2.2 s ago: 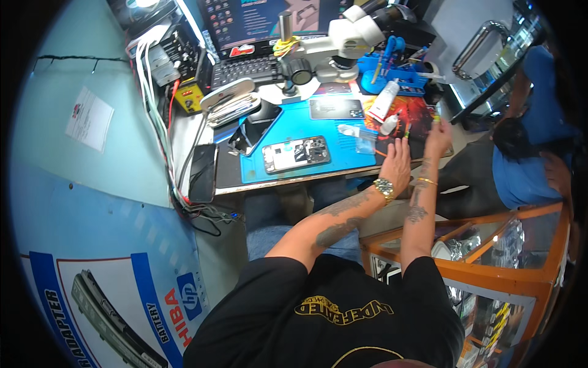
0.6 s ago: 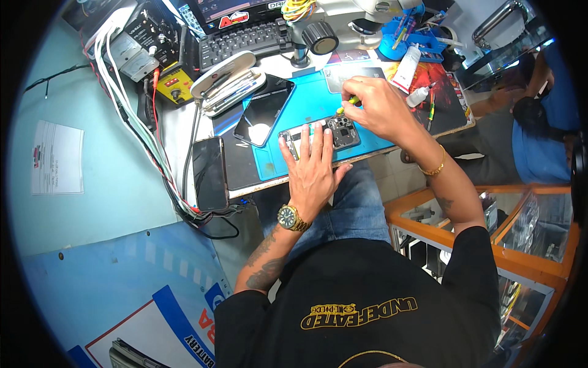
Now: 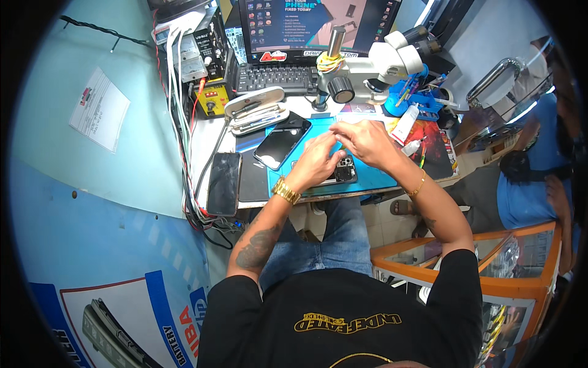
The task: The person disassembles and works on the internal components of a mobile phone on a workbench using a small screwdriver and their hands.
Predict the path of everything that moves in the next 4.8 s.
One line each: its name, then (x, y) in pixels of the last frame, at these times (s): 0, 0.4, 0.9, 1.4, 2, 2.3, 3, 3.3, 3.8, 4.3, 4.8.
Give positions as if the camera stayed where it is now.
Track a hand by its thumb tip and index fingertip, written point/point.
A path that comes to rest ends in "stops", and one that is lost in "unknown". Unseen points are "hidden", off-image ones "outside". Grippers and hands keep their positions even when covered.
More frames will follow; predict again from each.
yellow-green precision screwdriver: (338, 146) (330, 146) (340, 141) (337, 147) (334, 144) (339, 144) (357, 140) (351, 149) (352, 146) (342, 154) hidden
left hand: (342, 152)/(340, 133) (340, 150)/(342, 144) (336, 145)/(335, 137) (327, 167)/(324, 151) (322, 165)/(324, 155) (324, 165)/(326, 156) (326, 162)/(324, 155) (332, 165)/(333, 156) (329, 184)/(322, 149) (332, 182)/(327, 151) (343, 152)/(338, 146)
right hand: (342, 142)/(338, 130) (333, 139)/(332, 125) (335, 147)/(327, 128) (333, 140)/(325, 121) (337, 145)/(332, 132) (332, 142)/(327, 125) (357, 141)/(353, 128) (351, 147)/(348, 135) (351, 147)/(348, 137) (346, 149)/(346, 140) (333, 146)/(325, 128)

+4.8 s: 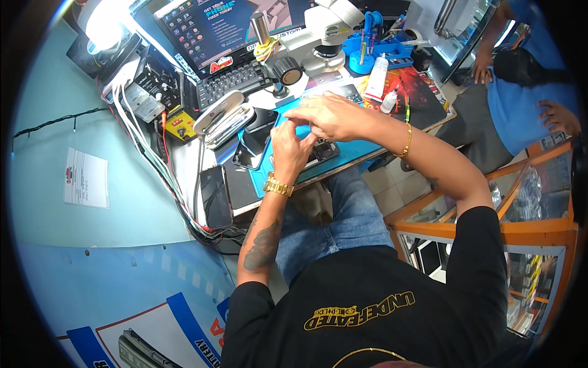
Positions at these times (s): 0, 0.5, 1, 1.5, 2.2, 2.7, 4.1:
left hand: (316, 129)/(309, 125) (307, 150)/(299, 140) (302, 147)/(298, 140) (305, 143)/(299, 138) (293, 154)/(292, 148) (300, 162)/(296, 152) (319, 142)/(313, 136)
right hand: (297, 129)/(284, 114) (302, 125)/(295, 117) (293, 135)/(293, 117) (308, 125)/(297, 116) (340, 134)/(338, 136) (344, 141)/(343, 141) (308, 140)/(297, 123)

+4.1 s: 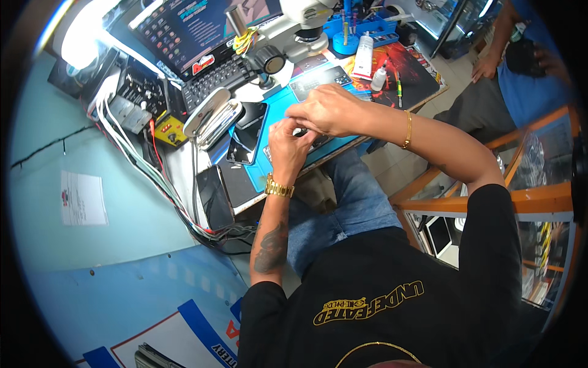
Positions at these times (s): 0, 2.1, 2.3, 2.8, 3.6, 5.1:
yellow-green precision screwdriver: hidden (331, 113) (329, 123) (331, 128) hidden hidden
left hand: (314, 128)/(308, 123) (308, 138)/(305, 131) (316, 145)/(302, 122) (313, 153)/(298, 128) (324, 143)/(317, 136) (312, 147)/(308, 142)
right hand: (303, 127)/(290, 111) (331, 112)/(331, 108) (326, 122)/(332, 118) (326, 123)/(335, 121) (307, 137)/(297, 126) (317, 119)/(310, 111)

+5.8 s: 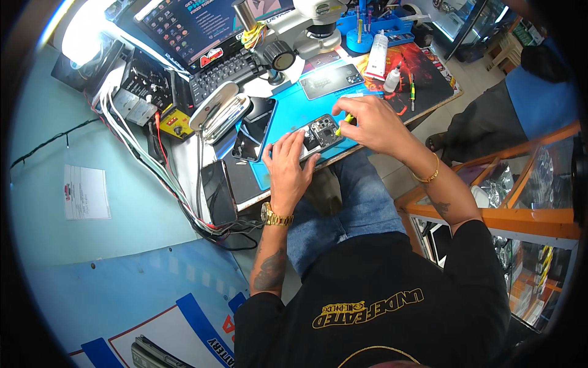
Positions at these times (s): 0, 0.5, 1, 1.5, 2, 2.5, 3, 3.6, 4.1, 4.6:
yellow-green precision screwdriver: (344, 124) (341, 129) hidden hidden hidden hidden hidden hidden (356, 115) (354, 120)
left hand: (315, 157)/(303, 132) (316, 157)/(308, 134) (334, 138)/(331, 135) (335, 138)/(331, 132) (331, 146)/(327, 131) (331, 140)/(326, 135) (330, 138)/(313, 126) (329, 147)/(324, 140) (330, 142)/(328, 139) (332, 146)/(324, 124)
right hand: (343, 123)/(342, 114) (338, 127)/(339, 118) (329, 131)/(309, 118) (331, 133)/(307, 117) (310, 140)/(291, 120) (321, 140)/(312, 124) (317, 136)/(311, 122) (325, 129)/(311, 114) (358, 119)/(350, 107) (353, 119)/(357, 117)

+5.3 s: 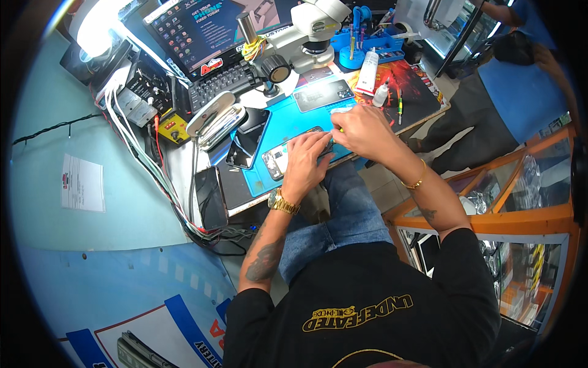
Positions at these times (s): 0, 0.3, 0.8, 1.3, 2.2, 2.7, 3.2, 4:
left hand: (332, 156)/(330, 136) (334, 146)/(335, 141) (327, 142)/(320, 128) (321, 156)/(319, 144) (324, 154)/(322, 148) (316, 138)/(318, 134) (300, 149)/(302, 128) (317, 149)/(324, 135)
right hand: (336, 131)/(345, 130) (323, 142)/(309, 117) (322, 132)/(316, 119) (316, 143)/(315, 123) (331, 132)/(325, 121) (346, 127)/(346, 121) (340, 131)/(345, 129) (327, 131)/(335, 130)

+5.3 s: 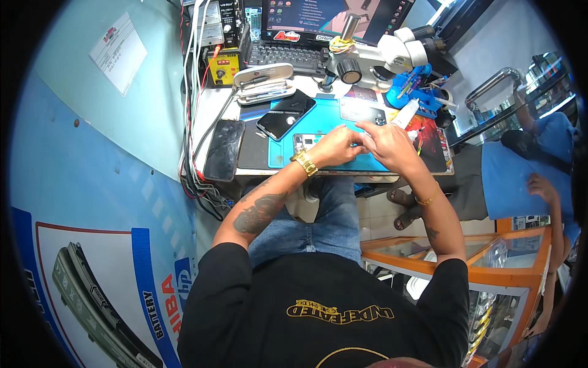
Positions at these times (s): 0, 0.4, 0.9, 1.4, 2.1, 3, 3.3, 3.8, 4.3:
left hand: (371, 154)/(368, 147) (360, 162)/(360, 147) (351, 161)/(351, 156) (350, 160)/(350, 156) (353, 146)/(352, 145) (328, 141)/(336, 130) unknown
right hand: (363, 139)/(361, 129) (363, 141)/(359, 123) (366, 145)/(362, 132) (366, 142)/(364, 129) (379, 142)/(378, 138) (371, 136)/(375, 135) (372, 136)/(374, 136) (355, 127)/(353, 122) (345, 129)/(349, 120)

